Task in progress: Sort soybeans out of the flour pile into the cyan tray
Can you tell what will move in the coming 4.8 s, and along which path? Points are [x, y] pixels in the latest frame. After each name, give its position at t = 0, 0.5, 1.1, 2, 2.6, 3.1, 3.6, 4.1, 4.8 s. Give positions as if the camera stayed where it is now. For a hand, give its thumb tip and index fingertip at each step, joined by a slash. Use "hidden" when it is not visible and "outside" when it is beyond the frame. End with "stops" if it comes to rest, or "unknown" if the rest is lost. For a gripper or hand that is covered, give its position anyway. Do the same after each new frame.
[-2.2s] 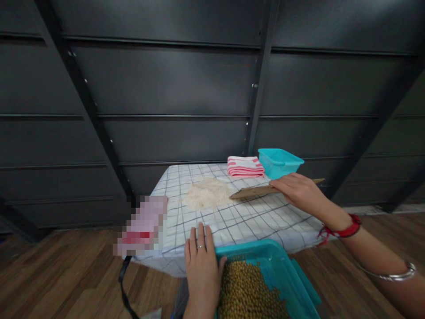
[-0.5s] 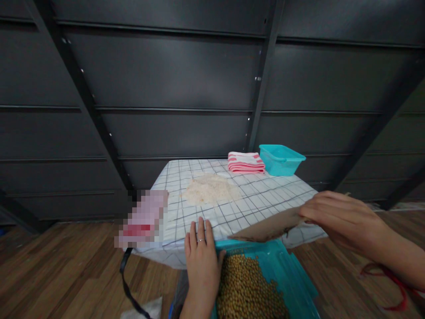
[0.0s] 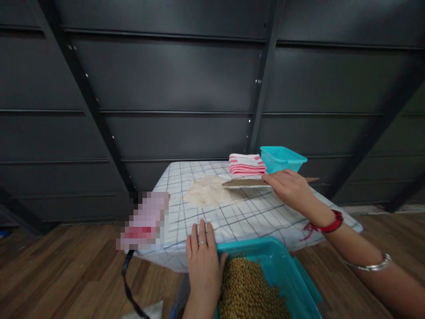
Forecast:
brown cardboard piece: [263, 183] [253, 181] [257, 182] [261, 192] [275, 202] [283, 209] [288, 226] [258, 195] [248, 194]
right hand: [272, 179]/[262, 180] [261, 176]/[251, 176] [264, 177]/[254, 179] [275, 188]/[262, 190] [291, 198]/[277, 202] [304, 205]/[287, 209] [316, 220]/[297, 226] [271, 191]/[260, 192] [256, 189]/[248, 192]

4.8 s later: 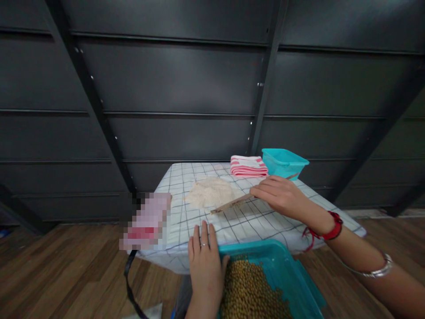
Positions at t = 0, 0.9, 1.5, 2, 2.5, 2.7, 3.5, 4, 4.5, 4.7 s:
brown cardboard piece: [251, 196] [268, 204] [284, 222] [272, 206] [239, 183] [230, 186] [239, 188] [238, 189] [251, 191] [253, 195]
right hand: [260, 191]/[251, 193] [285, 201]/[271, 206] [312, 216]/[295, 221] [289, 200]/[275, 203] [246, 179]/[239, 181] [236, 181]/[230, 182] [246, 185]/[241, 187] [247, 184]/[239, 187] [264, 187]/[255, 190] [265, 191]/[255, 195]

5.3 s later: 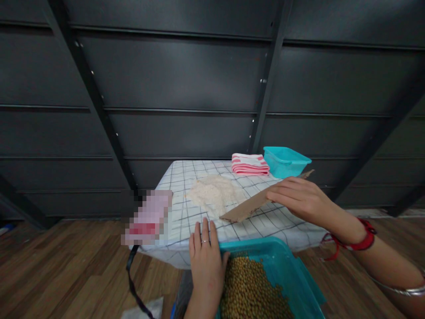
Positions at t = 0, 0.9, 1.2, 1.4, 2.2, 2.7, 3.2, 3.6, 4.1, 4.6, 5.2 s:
brown cardboard piece: [264, 198] [281, 213] [287, 228] [285, 219] [238, 182] [235, 173] [247, 171] [249, 169] [244, 167] [238, 171] [246, 170]
right hand: [279, 194]/[267, 199] [306, 207]/[288, 213] [321, 218]/[300, 223] [317, 215]/[298, 219] [248, 178]/[236, 179] [243, 171]/[235, 170] [254, 169]/[244, 169] [255, 165]/[245, 163] [248, 164]/[241, 162] [236, 162]/[233, 163] [243, 158]/[240, 159]

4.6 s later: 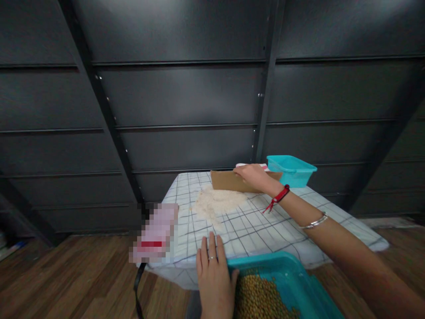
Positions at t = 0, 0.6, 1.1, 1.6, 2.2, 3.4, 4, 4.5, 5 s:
brown cardboard piece: [242, 183] [250, 181] [249, 172] [242, 181] [252, 188] [271, 209] [277, 219] [288, 227] [291, 203]
right hand: [240, 174]/[236, 175] [246, 170]/[243, 170] [243, 164]/[242, 164] [236, 170]/[234, 171] [250, 177]/[244, 178] [286, 203]/[272, 207] [292, 211]/[280, 214] [309, 218]/[294, 224] [307, 199]/[291, 198]

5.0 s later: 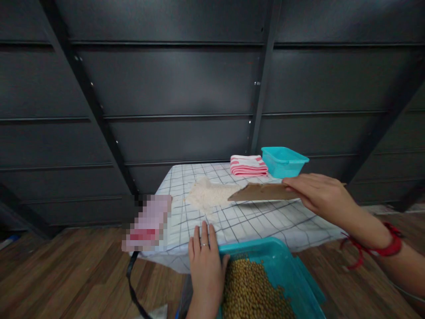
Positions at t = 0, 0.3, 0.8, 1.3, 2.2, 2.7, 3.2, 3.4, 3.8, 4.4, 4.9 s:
brown cardboard piece: [280, 191] [264, 181] [252, 185] [243, 185] [238, 182] [250, 184] [262, 190] [261, 189] [269, 195] [277, 229] [268, 224]
right hand: [296, 187]/[281, 186] [262, 175]/[257, 174] [252, 175]/[243, 176] [245, 187]/[239, 187] [242, 178]/[237, 180] [257, 179]/[247, 179] [273, 185]/[260, 185] [273, 184]/[260, 184] [284, 192]/[268, 194] [304, 240]/[284, 242] [290, 235]/[273, 234]

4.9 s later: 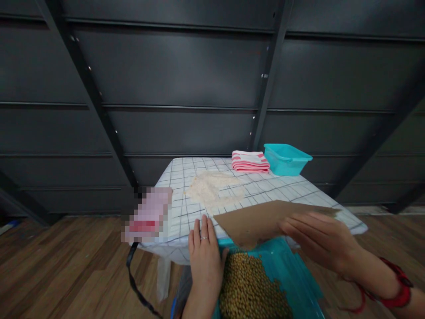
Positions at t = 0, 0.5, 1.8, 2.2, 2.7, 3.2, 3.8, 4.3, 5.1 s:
brown cardboard piece: [272, 221] [283, 235] [274, 189] [274, 192] [273, 194] [274, 199] [286, 208] [293, 216] [251, 172]
right hand: [294, 232]/[277, 231] [318, 247]/[288, 246] [291, 188]/[276, 189] [291, 189]/[276, 191] [289, 189]/[274, 192] [290, 194]/[276, 196] [311, 205]/[292, 208] [326, 216]/[306, 218] [257, 171]/[248, 170]

